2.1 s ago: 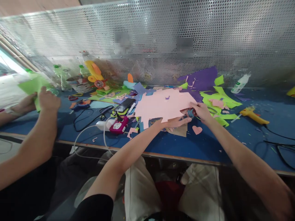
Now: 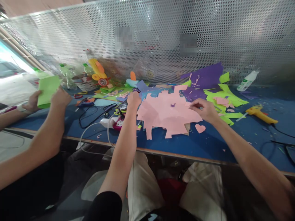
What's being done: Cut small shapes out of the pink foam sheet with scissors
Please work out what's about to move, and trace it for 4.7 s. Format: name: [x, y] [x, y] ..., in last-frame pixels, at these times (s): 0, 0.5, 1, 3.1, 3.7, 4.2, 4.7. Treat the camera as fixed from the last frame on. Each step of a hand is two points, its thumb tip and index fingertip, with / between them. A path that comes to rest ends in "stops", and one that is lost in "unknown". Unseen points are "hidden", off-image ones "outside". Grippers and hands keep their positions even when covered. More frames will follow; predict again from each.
white marker pen: hidden hidden hidden [179, 113] [181, 111] [180, 113] [185, 110]
left hand: [140, 99]/[139, 97] [140, 104]/[136, 101] [141, 94]/[138, 92] [179, 108]/[179, 114] [182, 110]/[179, 114] [184, 109]/[183, 114] [180, 110]/[179, 115]
right hand: [190, 107]/[191, 108] [189, 109]/[190, 109] [189, 109]/[190, 110] [182, 114]/[181, 112] [185, 113]/[183, 114] [183, 115]/[181, 115] [184, 115]/[183, 106]

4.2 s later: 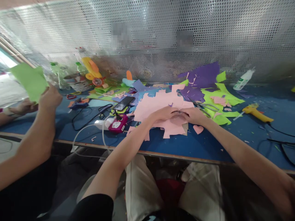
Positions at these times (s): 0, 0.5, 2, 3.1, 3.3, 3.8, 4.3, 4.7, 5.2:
white marker pen: [178, 113] [183, 110] [208, 112] [205, 114] [205, 114] [205, 113] [209, 113] [206, 117] [205, 117]
left hand: [182, 109]/[181, 114] [178, 110]/[177, 114] [189, 126]/[193, 118] [191, 126]/[194, 117] [191, 126]/[194, 117] [191, 126]/[193, 117] [189, 125]/[193, 119] [189, 126]/[193, 118] [190, 131]/[195, 120]
right hand: [181, 115]/[179, 115] [182, 115]/[181, 105] [200, 108]/[200, 109] [197, 112]/[203, 115] [197, 112]/[203, 115] [197, 112]/[203, 115] [202, 110]/[202, 112] [201, 114]/[202, 119] [200, 115]/[200, 119]

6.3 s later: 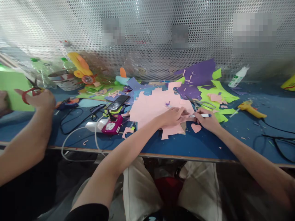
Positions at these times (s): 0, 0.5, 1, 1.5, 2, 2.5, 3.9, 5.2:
white marker pen: [201, 115] [201, 115] [206, 112] [202, 114] [200, 116] [201, 115] [202, 114] [207, 107]
left hand: [186, 117]/[187, 115] [186, 118]/[187, 114] [185, 118]/[187, 114] [186, 118]/[187, 113] [186, 119]/[187, 114] [186, 119]/[186, 114] [185, 118]/[186, 114] [171, 108]/[171, 107]
right hand: [196, 114]/[197, 119] [195, 114]/[197, 119] [197, 109]/[201, 112] [192, 112]/[197, 116] [191, 114]/[196, 118] [191, 115]/[196, 118] [193, 113]/[199, 117] [200, 106]/[199, 106]

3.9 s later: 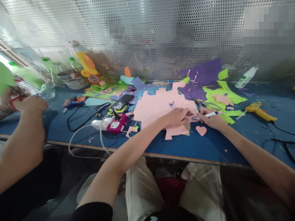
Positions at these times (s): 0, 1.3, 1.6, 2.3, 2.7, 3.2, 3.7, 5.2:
white marker pen: [207, 115] [214, 108] [213, 107] [208, 107] [202, 110] [201, 112] [196, 117] [183, 98]
left hand: [190, 119]/[191, 115] [175, 108]/[175, 107] [173, 109]/[171, 109] [182, 109]/[182, 110] [183, 111]/[185, 111] [187, 113]/[187, 112] [188, 117]/[189, 118] [178, 102]/[179, 103]
right hand: [198, 114]/[203, 118] [205, 107]/[204, 107] unknown

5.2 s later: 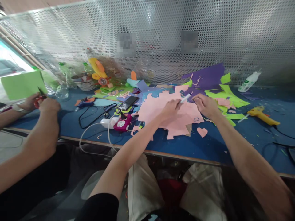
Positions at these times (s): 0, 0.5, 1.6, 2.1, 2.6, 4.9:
large pink foam sheet: [167, 112] [167, 112] [175, 98] [173, 81] [170, 94] hidden
white marker pen: [184, 99] [140, 97] [140, 99] [140, 99] [140, 99] hidden
gray-handled scissors: hidden hidden hidden hidden [207, 108] [186, 104]
left hand: [180, 104]/[181, 105] [147, 100]/[144, 96] [203, 128]/[205, 129] [179, 98]/[182, 101] [170, 96]/[169, 101] unknown
right hand: [194, 99]/[192, 101] [190, 106]/[193, 107] [206, 92]/[203, 95] [197, 94]/[195, 91] [206, 110]/[207, 108] [184, 104]/[182, 110]

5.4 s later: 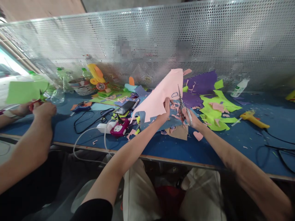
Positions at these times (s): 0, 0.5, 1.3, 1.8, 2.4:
large pink foam sheet: hidden [164, 95] [153, 90] stops
right hand: [183, 108]/[182, 115] [183, 108]/[182, 115] [175, 115]/[177, 116] [177, 115]/[178, 119] [178, 115]/[177, 117]

